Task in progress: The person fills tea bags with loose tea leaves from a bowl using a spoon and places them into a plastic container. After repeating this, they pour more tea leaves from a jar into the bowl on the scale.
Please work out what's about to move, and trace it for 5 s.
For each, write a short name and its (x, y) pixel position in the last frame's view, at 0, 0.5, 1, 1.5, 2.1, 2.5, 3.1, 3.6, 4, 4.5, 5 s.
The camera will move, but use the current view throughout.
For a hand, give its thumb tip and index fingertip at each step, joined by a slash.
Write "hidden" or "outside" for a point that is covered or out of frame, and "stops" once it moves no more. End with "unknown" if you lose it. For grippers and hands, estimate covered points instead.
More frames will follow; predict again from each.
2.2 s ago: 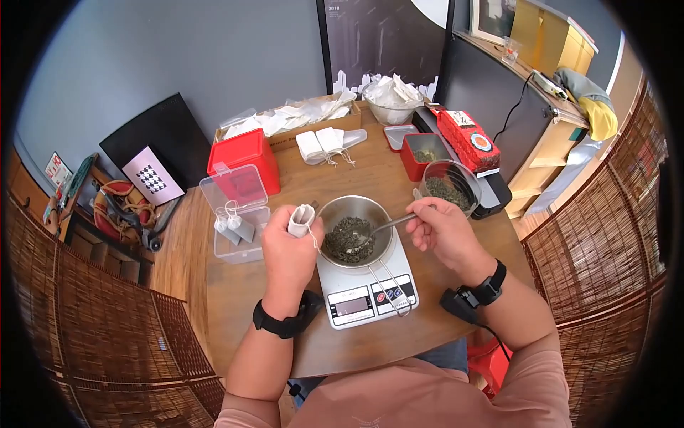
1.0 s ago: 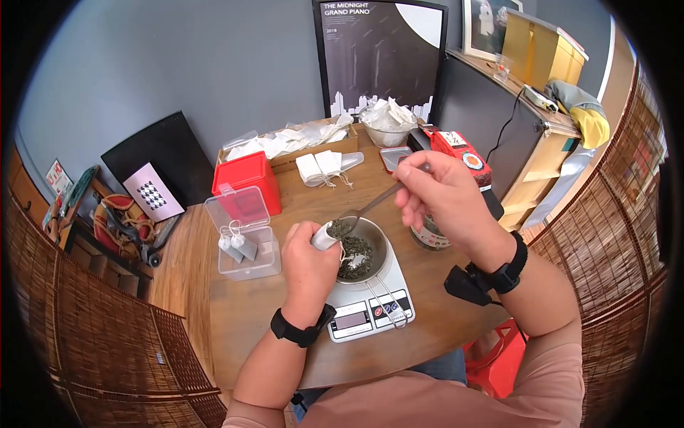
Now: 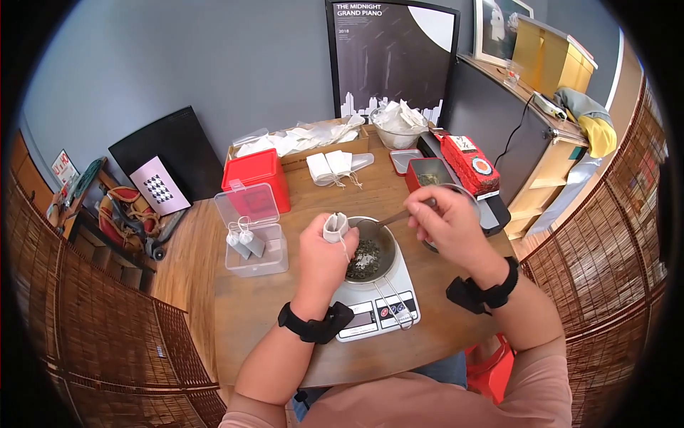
white drawstring tea bag: (336, 227) (343, 228) (334, 228) (334, 234) (354, 246) (348, 248) (265, 284) (254, 285) (259, 288) stops
metal spoon: (393, 218) (392, 210) (404, 209) (393, 245) hidden hidden (381, 246) stops
left hand: (358, 231)/(350, 235) (351, 232)/(343, 230) (345, 229)/(338, 229) (353, 238)/(342, 236) (362, 252)/(350, 242) (358, 260)/(347, 234) (272, 284)/(264, 282) (253, 284)/(251, 282) (234, 293)/(227, 284) (242, 339)/(241, 340) (245, 355)/(245, 359)
right hand: (413, 207)/(408, 209) (439, 221)/(429, 212) (449, 216)/(440, 208) (417, 244)/(417, 228) (370, 269)/(366, 251) (366, 246)/(359, 239) (424, 282)/(418, 267) (481, 292)/(479, 285) unknown

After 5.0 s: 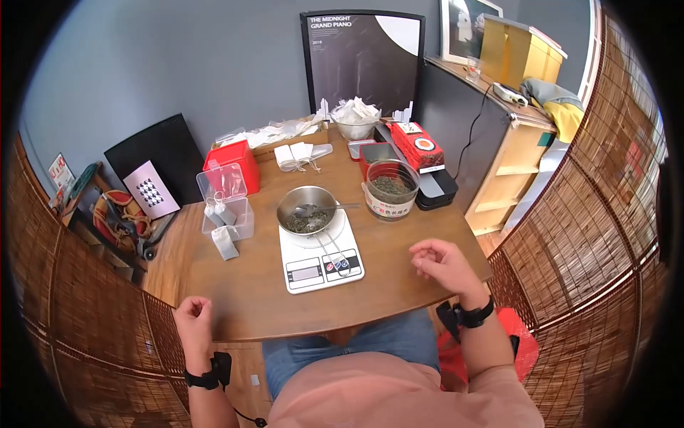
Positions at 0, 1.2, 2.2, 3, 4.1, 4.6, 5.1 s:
metal spoon: (327, 209) (327, 209) (327, 209) (335, 182) (315, 179) (318, 187) (319, 192)
clear plastic jar of tea leaves: (391, 190) (351, 137) (223, 191) (240, 188) (283, 175) (283, 176) (277, 176)
left hand: (209, 302)/(209, 306) (253, 219)/(260, 206) (199, 186)/(209, 187) (219, 178)/(219, 181) (275, 173)/(255, 149) (277, 175)/(255, 149) (276, 181)/(254, 148)
right hand: (417, 259)/(413, 251) (381, 151)/(385, 140) (346, 194)/(349, 179) (360, 177)/(353, 173) (350, 182)/(339, 175) (350, 189)/(338, 184) (353, 191)/(341, 186)

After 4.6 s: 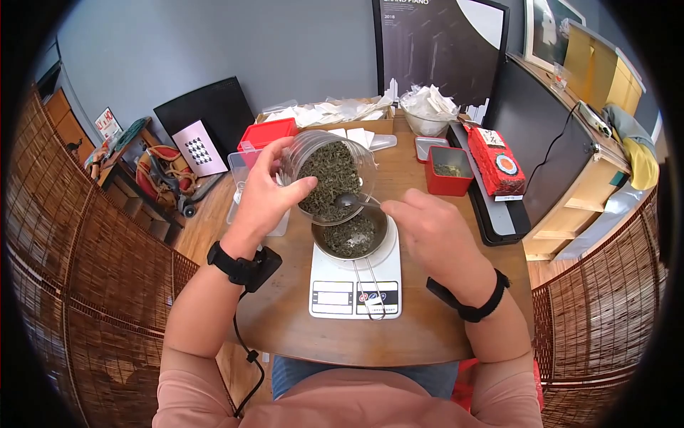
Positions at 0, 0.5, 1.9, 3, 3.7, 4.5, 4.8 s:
metal spoon: (367, 203) (366, 211) (371, 202) (366, 217) (379, 205) (390, 165) (380, 195)
clear plastic jar of tea leaves: (327, 175) (319, 174) (324, 176) (329, 176) (319, 176) (310, 176) (346, 206)
left hand: (314, 182)/(293, 141) (312, 189)/(291, 140) (316, 198)/(296, 144) (318, 199)/(300, 144) (309, 192)/(289, 145) (263, 152)/(284, 172) (307, 175)/(315, 186)
right hand: (407, 221)/(393, 212) (411, 225)/(396, 216) (412, 217)/(401, 210) (410, 230)/(395, 221) (418, 221)/(407, 213) (432, 198)/(425, 170) (418, 207)/(412, 190)

